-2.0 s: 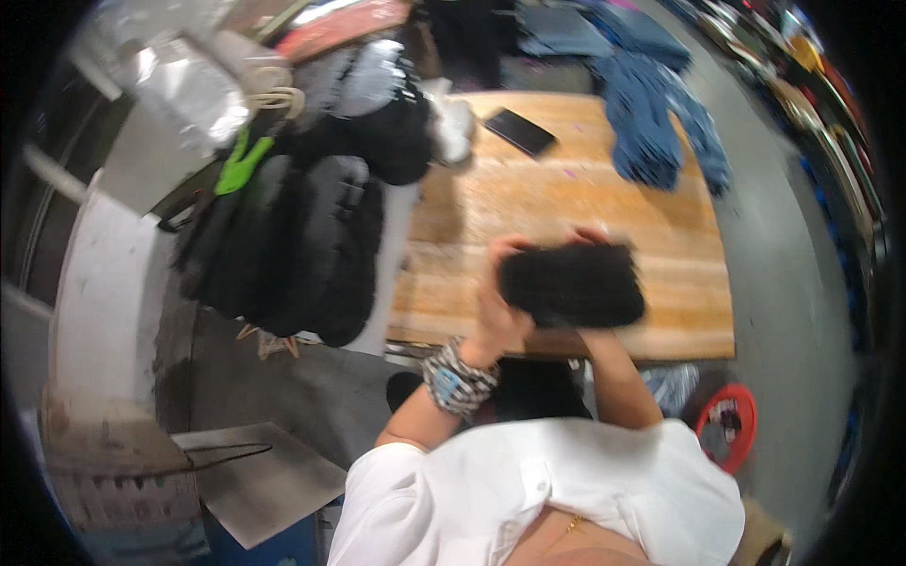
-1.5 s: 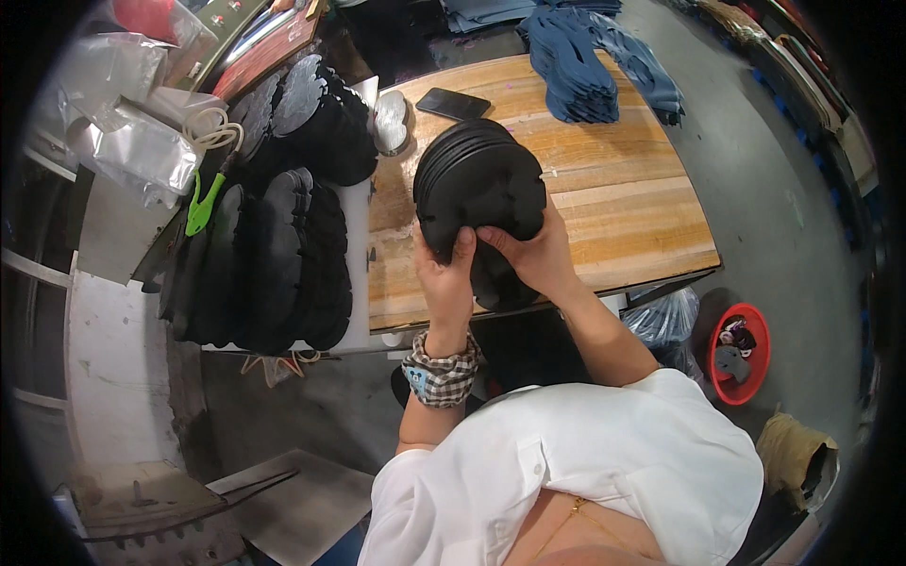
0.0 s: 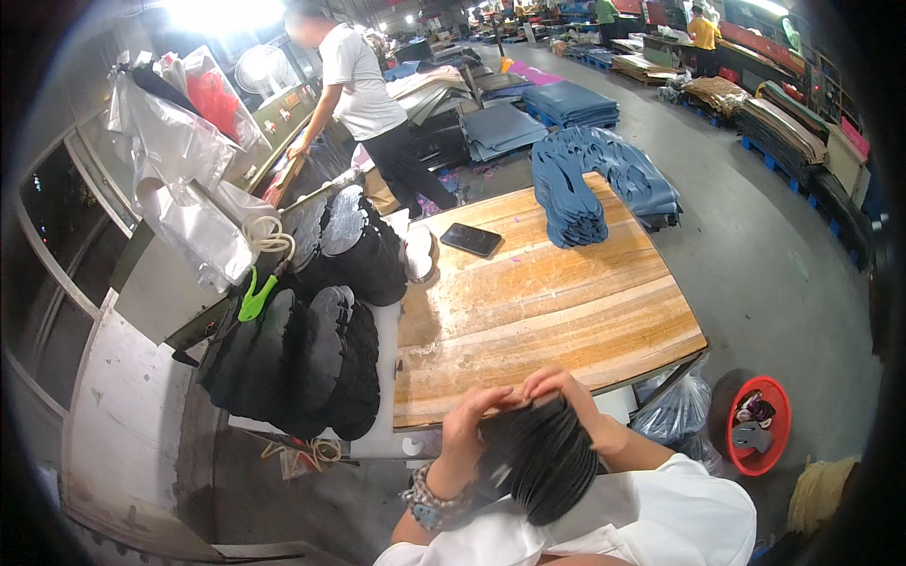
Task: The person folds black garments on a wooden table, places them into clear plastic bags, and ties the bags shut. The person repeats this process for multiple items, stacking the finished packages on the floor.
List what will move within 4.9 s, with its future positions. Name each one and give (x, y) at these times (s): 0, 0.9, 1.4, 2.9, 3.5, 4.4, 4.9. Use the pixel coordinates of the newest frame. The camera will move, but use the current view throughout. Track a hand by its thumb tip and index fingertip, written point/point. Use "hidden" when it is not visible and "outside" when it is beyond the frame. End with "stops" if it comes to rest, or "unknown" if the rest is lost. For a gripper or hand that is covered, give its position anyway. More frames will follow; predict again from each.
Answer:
stack of black ring-shaped shoe pieces: (535, 453) (458, 450) (403, 427) (545, 330) stops
bundle of black center offcuts: hidden (583, 514) (737, 316) (841, 430) hidden hidden hidden
left hand: (518, 425)/(513, 387) (442, 446)/(429, 437) (353, 425)/(344, 419) (507, 377)/(507, 360) (491, 383)/(493, 387) (339, 378)/(318, 356) (328, 368)/(314, 340)
right hand: (528, 436)/(534, 396) (551, 482)/(540, 467) (722, 319)/(710, 313) (803, 436)/(801, 432) (683, 413)/(679, 414) (558, 367)/(553, 369) (559, 359)/(554, 362)

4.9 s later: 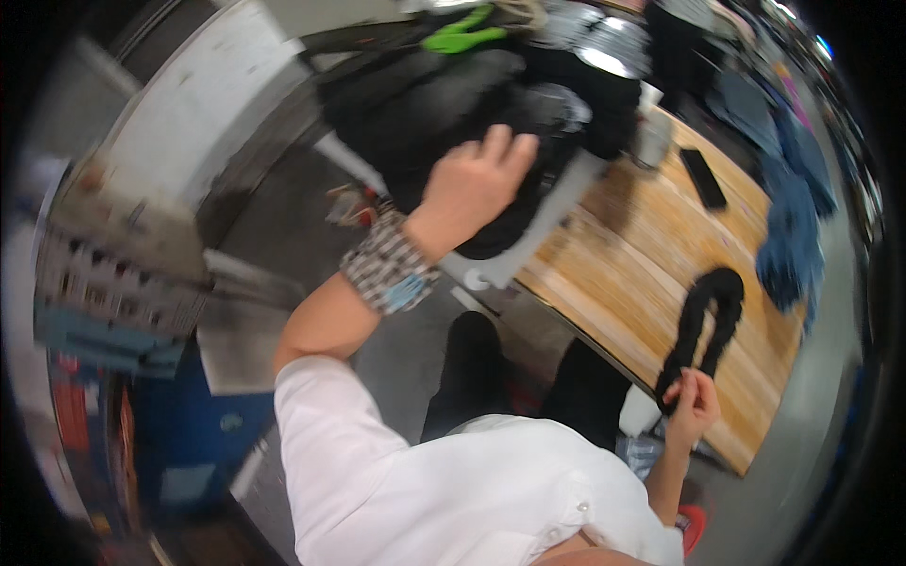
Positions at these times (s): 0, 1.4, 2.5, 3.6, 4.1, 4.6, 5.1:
stack of black ring-shaped shoe pieces: (517, 156) (692, 253) (612, 292) (652, 268) (681, 289) (700, 336) (701, 335)
bundle of black center offcuts: hidden hidden hidden (648, 360) (744, 521) (693, 535) (673, 557)
left hand: (505, 177)/(520, 139) (653, 286)/(645, 228) (584, 313)/(586, 274) (585, 263)/(614, 271) (642, 216)/(660, 235) (710, 271)/(702, 283) (679, 278)/(678, 258)
right hand: (690, 376)/(684, 372) (730, 255)/(721, 245) (649, 314)/(649, 301) (625, 373)/(659, 351) (751, 549)/(762, 516) (702, 540)/(707, 529) (673, 553)/(672, 550)

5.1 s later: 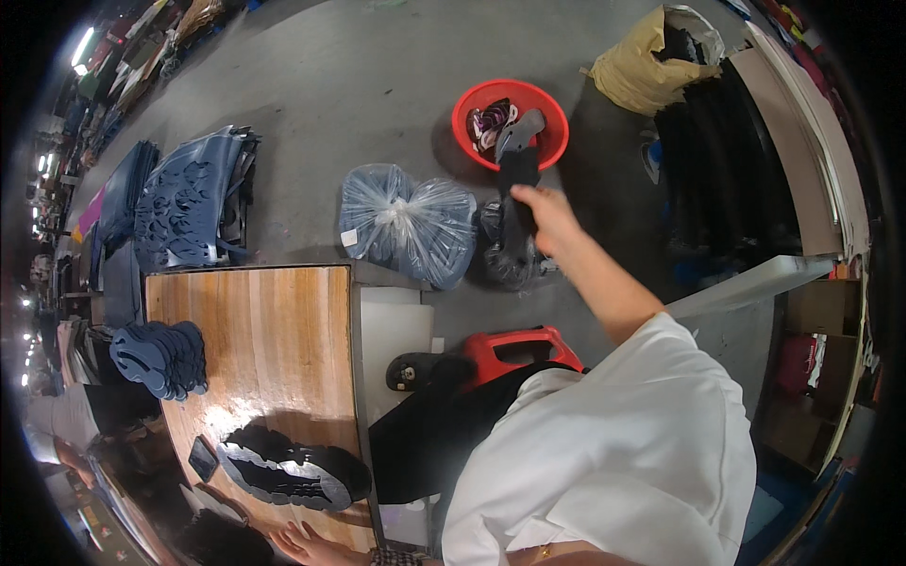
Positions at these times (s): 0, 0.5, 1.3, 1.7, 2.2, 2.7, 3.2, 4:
bundle of black center offcuts: (518, 177) (684, 60) hidden hidden hidden hidden hidden hidden
left hand: (286, 534)/(274, 527) (263, 549)/(251, 546) outside outside outside outside outside outside
right hand: (514, 187)/(511, 184) (671, 55)/(679, 52) (440, 290)/(437, 293) (381, 446)/(377, 449) (370, 545)/(372, 547) outside outside outside/(293, 562)

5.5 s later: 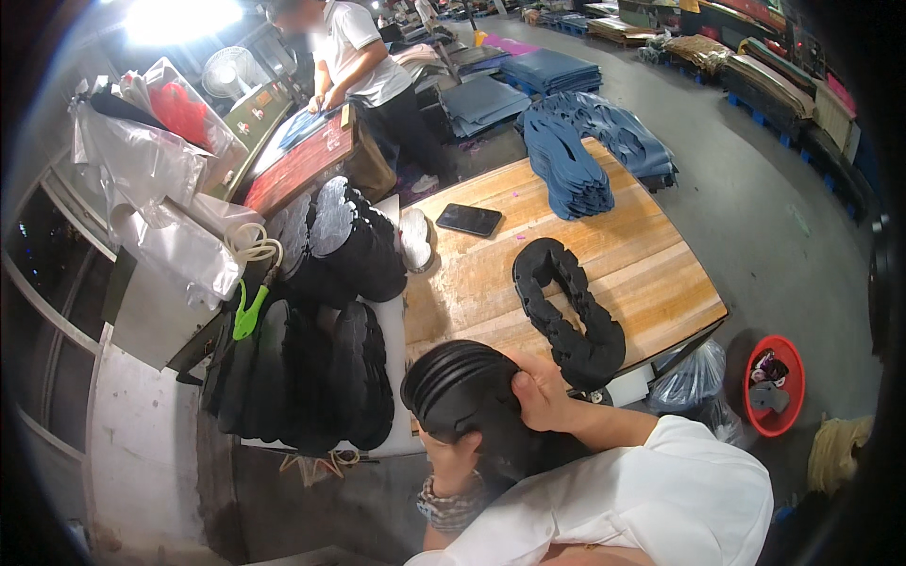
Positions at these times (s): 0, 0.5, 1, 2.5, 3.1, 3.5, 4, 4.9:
stack of black ring-shaped shoe pieces: (474, 403) (485, 424) (492, 473) (523, 451) (526, 473) (523, 483) (499, 474) (522, 470)
left hand: (478, 435)/(452, 392) (499, 441)/(474, 418) (508, 508)/(487, 484) (493, 460)/(481, 441) (536, 501)/(519, 466) (521, 520)/(518, 478) (509, 499)/(488, 477) (527, 502)/(528, 469)
right hand: (515, 375)/(494, 374) (523, 402)/(506, 383) (539, 452)/(514, 456) (532, 460)/(534, 433) (551, 440)/(551, 455) (532, 454)/(544, 460) (502, 443)/(519, 449) (509, 416)/(496, 428)

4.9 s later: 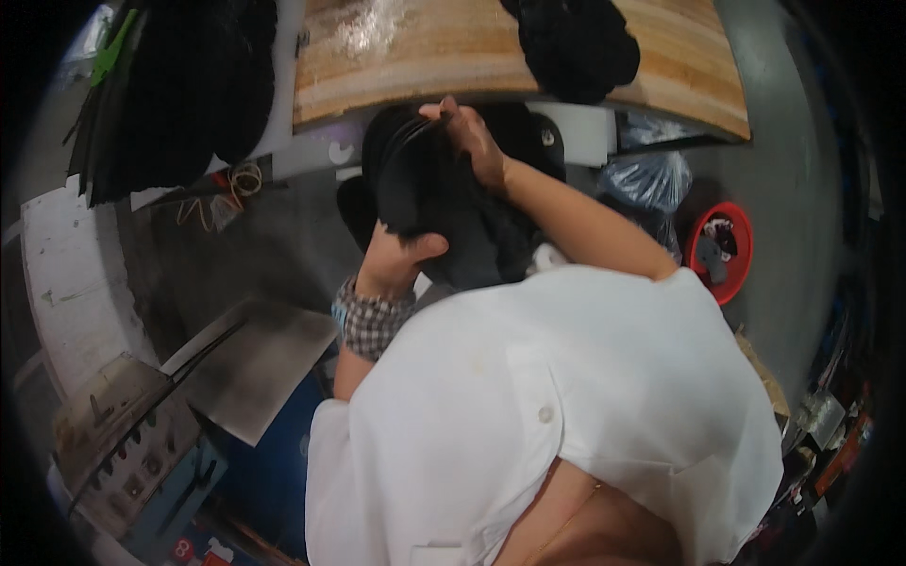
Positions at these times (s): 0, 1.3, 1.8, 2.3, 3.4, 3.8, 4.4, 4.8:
stack of black ring-shaped shoe pieces: (439, 191) (350, 178) (320, 221) (334, 182) (349, 198) (280, 278) (280, 360) (326, 403)
bundle of black center offcuts: hidden (478, 259) (482, 332) (435, 188) (441, 427) (359, 166) (271, 121) (451, 99)
left hand: (438, 244)/(447, 192) (301, 179)/(324, 186) (251, 215)/(265, 218) (358, 184)/(355, 186) (312, 193)/(319, 207) (272, 305)/(268, 297) (326, 371)/(313, 359) (321, 425)/(310, 411)
right hand: (432, 106)/(410, 126) (487, 302)/(452, 246) (540, 371)/(486, 334) (420, 109)/(411, 132) (508, 461)/(443, 433) (322, 95)/(323, 118) (270, 22)/(293, 46) unknown

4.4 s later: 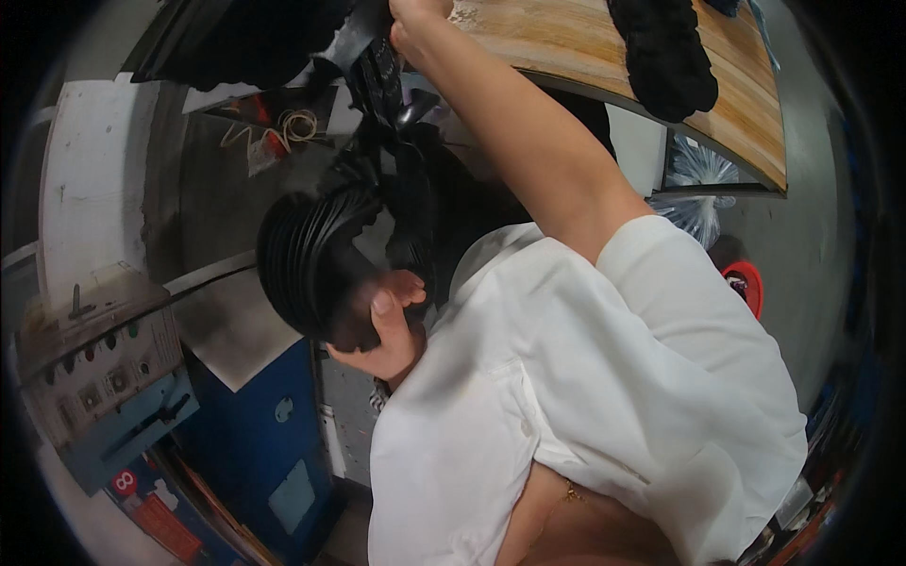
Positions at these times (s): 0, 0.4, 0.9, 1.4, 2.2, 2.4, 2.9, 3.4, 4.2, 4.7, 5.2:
stack of black ring-shaped shoe pieces: (340, 262) (365, 333) (445, 143) (640, 127) (640, 159) (575, 25) (536, 8) outside outside outside outside
bundle of black center offcuts: (371, 57) (562, 81) (789, 217) (747, 429) hidden hidden hidden hidden hidden hidden hidden
left hand: (393, 284)/(376, 271) (354, 356)/(339, 342) (367, 140)/(341, 105) (722, 36)/(699, 4) (713, 24)/outside (562, 31)/outside (558, 52)/outside (414, 62)/(371, 36) (507, 82)/(456, 31) (513, 54)/(488, 17) (498, 77)/(478, 76)

